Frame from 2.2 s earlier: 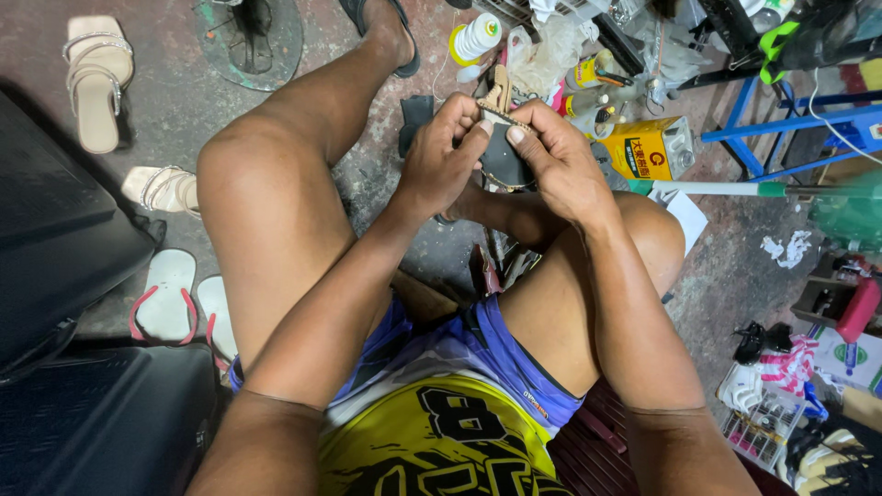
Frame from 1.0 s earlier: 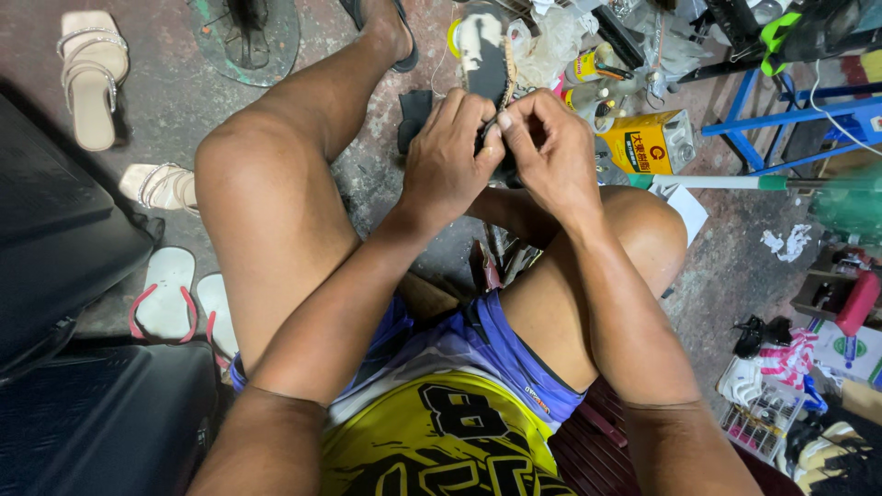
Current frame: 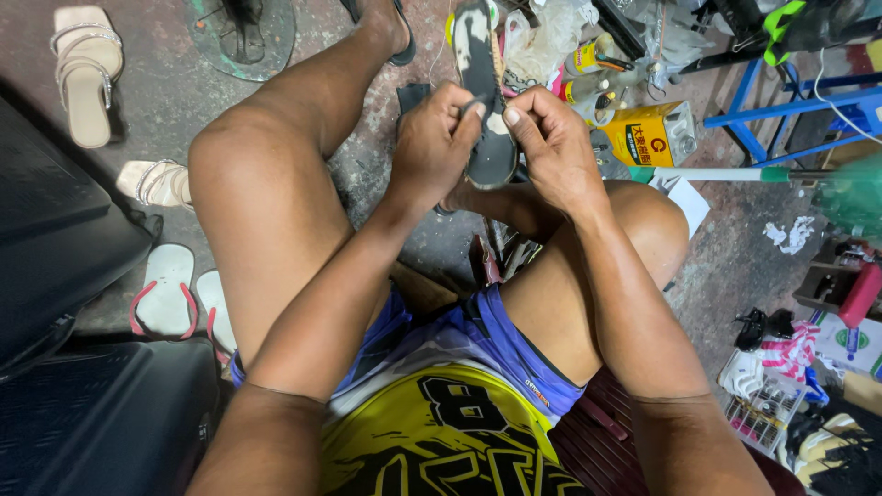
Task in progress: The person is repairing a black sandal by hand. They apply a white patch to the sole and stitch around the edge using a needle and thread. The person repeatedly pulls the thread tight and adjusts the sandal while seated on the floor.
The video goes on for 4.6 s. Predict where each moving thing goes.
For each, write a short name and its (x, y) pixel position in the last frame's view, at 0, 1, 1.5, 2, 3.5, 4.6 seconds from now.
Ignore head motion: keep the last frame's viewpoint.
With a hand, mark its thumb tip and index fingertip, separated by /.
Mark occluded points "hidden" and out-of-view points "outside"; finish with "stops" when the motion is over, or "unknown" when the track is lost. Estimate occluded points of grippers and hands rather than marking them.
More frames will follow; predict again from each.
black-soled sandal with tan straps: (485, 99) (496, 119) (516, 86) (504, 73) (496, 80) (525, 99)
left hand: (480, 109)/(474, 111) (432, 81)/(446, 106) (506, 131)/(486, 125) (495, 119)/(479, 110) (475, 114)/(474, 111) (508, 117)/(499, 120)
right hand: (508, 113)/(510, 126) (536, 99)/(526, 103) (533, 100)/(531, 102) (518, 99)/(517, 99) (507, 103)/(506, 106) (529, 107)/(532, 105)

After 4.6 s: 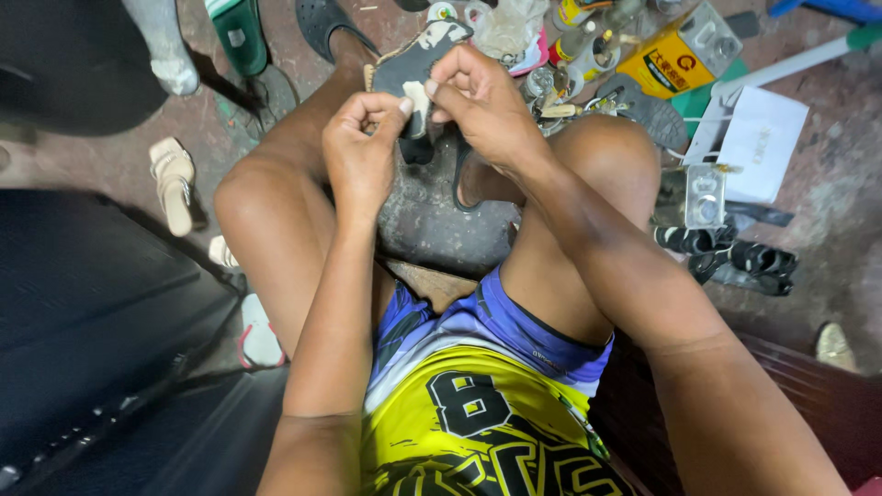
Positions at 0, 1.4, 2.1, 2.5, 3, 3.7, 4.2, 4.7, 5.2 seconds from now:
black-soled sandal with tan straps: (418, 83) (407, 109) (405, 116) (420, 109) (423, 160) (442, 73) (400, 51) (374, 74) (372, 90)
small black sole scrap: hidden hidden hidden hidden (400, 162) (419, 135) (381, 130) (363, 129) (361, 137)
left hand: (407, 104)/(402, 110) (371, 125)/(370, 112) (415, 143)/(410, 123) (419, 153)/(420, 141) (422, 159)/(415, 163) (453, 113)/(438, 117) (406, 107)/(400, 111) (385, 111)/(378, 111) (381, 125)/(381, 124)
right hand: (427, 87)/(430, 85) (416, 86)/(427, 94) (421, 96)/(425, 111) (422, 119)/(423, 123) (412, 110)/(418, 131) (468, 80)/(465, 82) (418, 112)/(422, 109) (407, 87)/(405, 92) (412, 82)/(405, 94)

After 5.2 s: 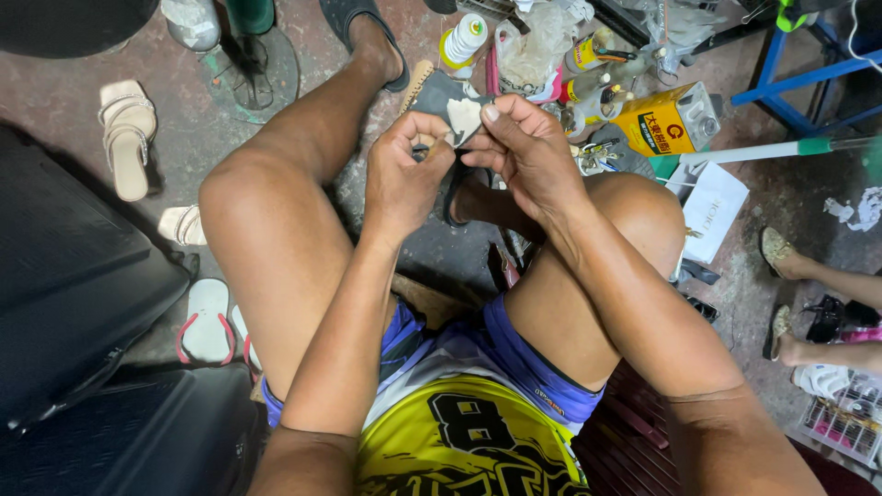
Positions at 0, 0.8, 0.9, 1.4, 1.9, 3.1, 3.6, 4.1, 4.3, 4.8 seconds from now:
black-soled sandal with tan straps: (446, 105) (453, 92) (452, 93) (443, 99) (453, 111) (488, 137) (494, 158) (646, 144) (666, 132) (649, 107)
small black sole scrap: (420, 149) (424, 149) (423, 149) (408, 151) (422, 157) (446, 169) (439, 161) (406, 149) (408, 142) hidden
left hand: (445, 142)/(445, 141) (458, 134)/(441, 141) (453, 136)/(441, 140) (433, 142)/(428, 146) (449, 148)/(448, 152) (483, 171)/(470, 145) (477, 161)/(470, 152) (379, 103)/(395, 114) (391, 108)/(407, 107) (413, 103)/(421, 101)
right hand: (491, 109)/(480, 119) (479, 117)/(473, 121) (471, 125)/(468, 128) (452, 149)/(457, 147) (490, 112)/(483, 122) (504, 116)/(501, 126) (499, 126)/(501, 133) (706, 105)/(697, 116) (724, 101)/(716, 118) (699, 98)/(697, 107)

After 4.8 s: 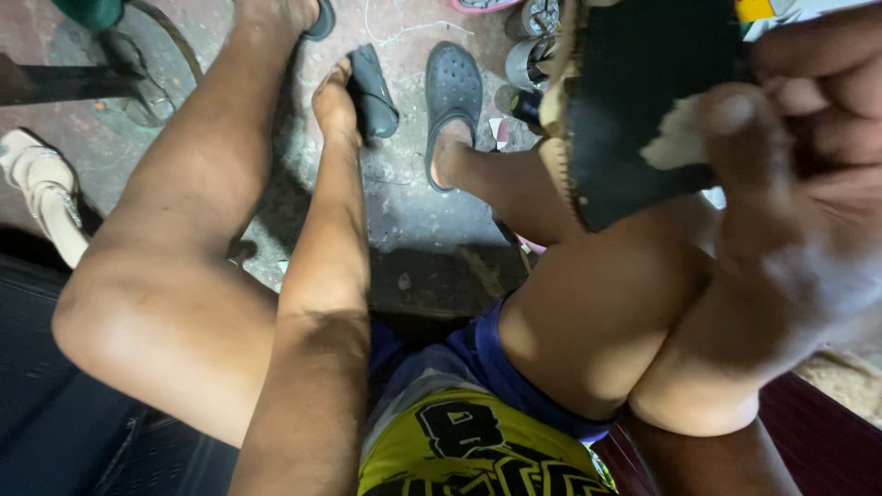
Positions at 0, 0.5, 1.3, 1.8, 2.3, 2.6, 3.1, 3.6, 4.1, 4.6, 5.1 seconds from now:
black-soled sandal with tan straps: (648, 103) (558, 158) (266, 196) (168, 204) (273, 199) (265, 215) (330, 244) (320, 243) (320, 262) (347, 252) (312, 253)
left hand: (336, 49)/(348, 37) (285, 52)/(323, 89) (219, 208)/(205, 153) (197, 206)/(173, 147) (293, 248)/(274, 175) (236, 204)/(237, 162) (296, 233)/(314, 204) (312, 244)/(320, 237) (311, 244)/(317, 233) (320, 222)/(330, 206) (254, 255)/(201, 234)
right hand: (752, 88)/(749, 95) (610, 141)/(612, 127) (353, 200)/(341, 162) (258, 227)/(190, 207) (293, 190)/(282, 157) (305, 230)/(291, 195) (357, 219)/(347, 202) (351, 223)/(343, 205) (335, 223)/(334, 219) (337, 172)/(331, 188) (328, 225)/(341, 211)

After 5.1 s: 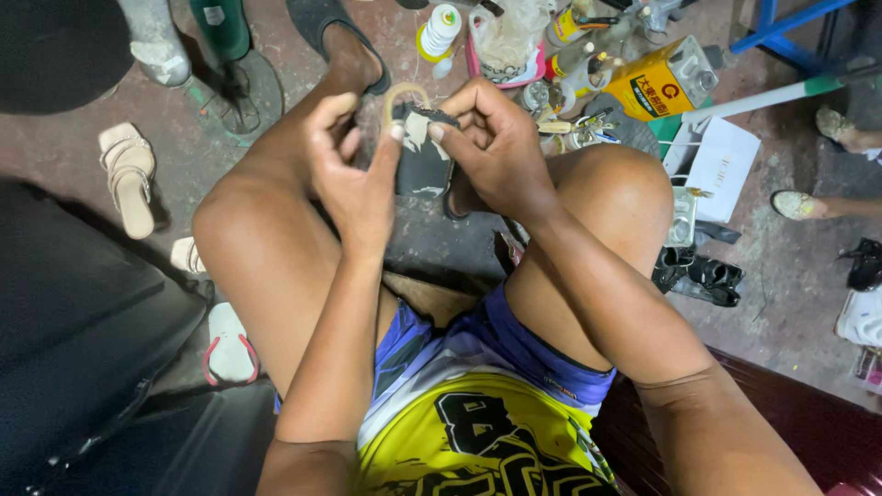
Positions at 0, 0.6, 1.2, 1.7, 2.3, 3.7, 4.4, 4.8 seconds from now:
black-soled sandal with tan straps: (420, 145) (434, 139) (452, 229) (470, 208) (453, 187) (436, 202) (436, 204) (465, 141)
left hand: (392, 129)/(360, 115) (421, 148)/(420, 154) (440, 165)/(439, 175) (443, 140)/(449, 150) (443, 146)/(441, 142) (412, 125)/(424, 120) (389, 125)/(398, 131) (426, 147)/(442, 151)
right hand: (432, 131)/(443, 122) (454, 151)/(429, 127) (454, 185)/(469, 180) (478, 170)/(490, 171) (473, 152)/(478, 149) (453, 163)/(454, 162) (454, 163)/(457, 160) (464, 160)/(466, 154)

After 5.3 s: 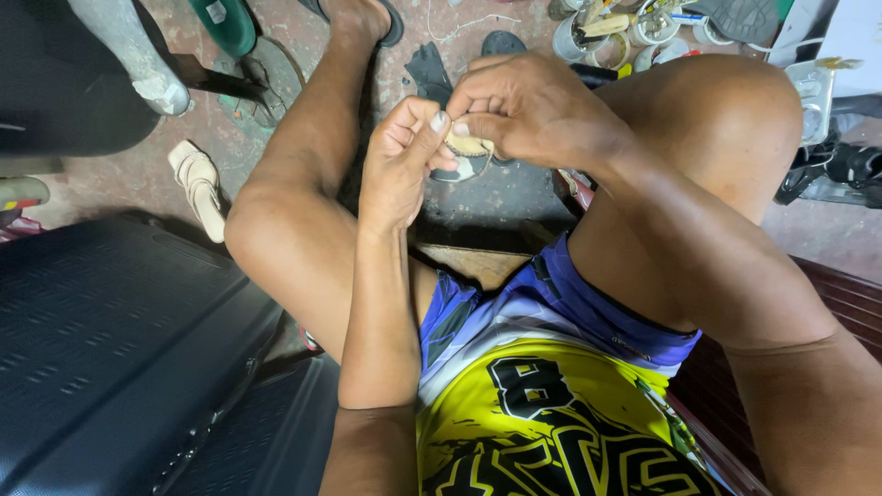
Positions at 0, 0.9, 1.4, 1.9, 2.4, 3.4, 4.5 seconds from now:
black-soled sandal with tan straps: (466, 145) (456, 155) (457, 128) (450, 150) (440, 145) (443, 153) (426, 85)
left hand: (439, 117)/(445, 122) (392, 88)/(389, 80) (447, 110)/(447, 109) (425, 118)/(419, 125) (390, 105)/(375, 110) (423, 117)/(427, 122) (433, 117)/(419, 109)
right hand: (463, 128)/(454, 119) (459, 125)/(461, 130) (461, 95)/(464, 99) (464, 124)/(468, 122) (451, 114)/(460, 114) (452, 126)/(456, 126) (464, 70)/(473, 70)

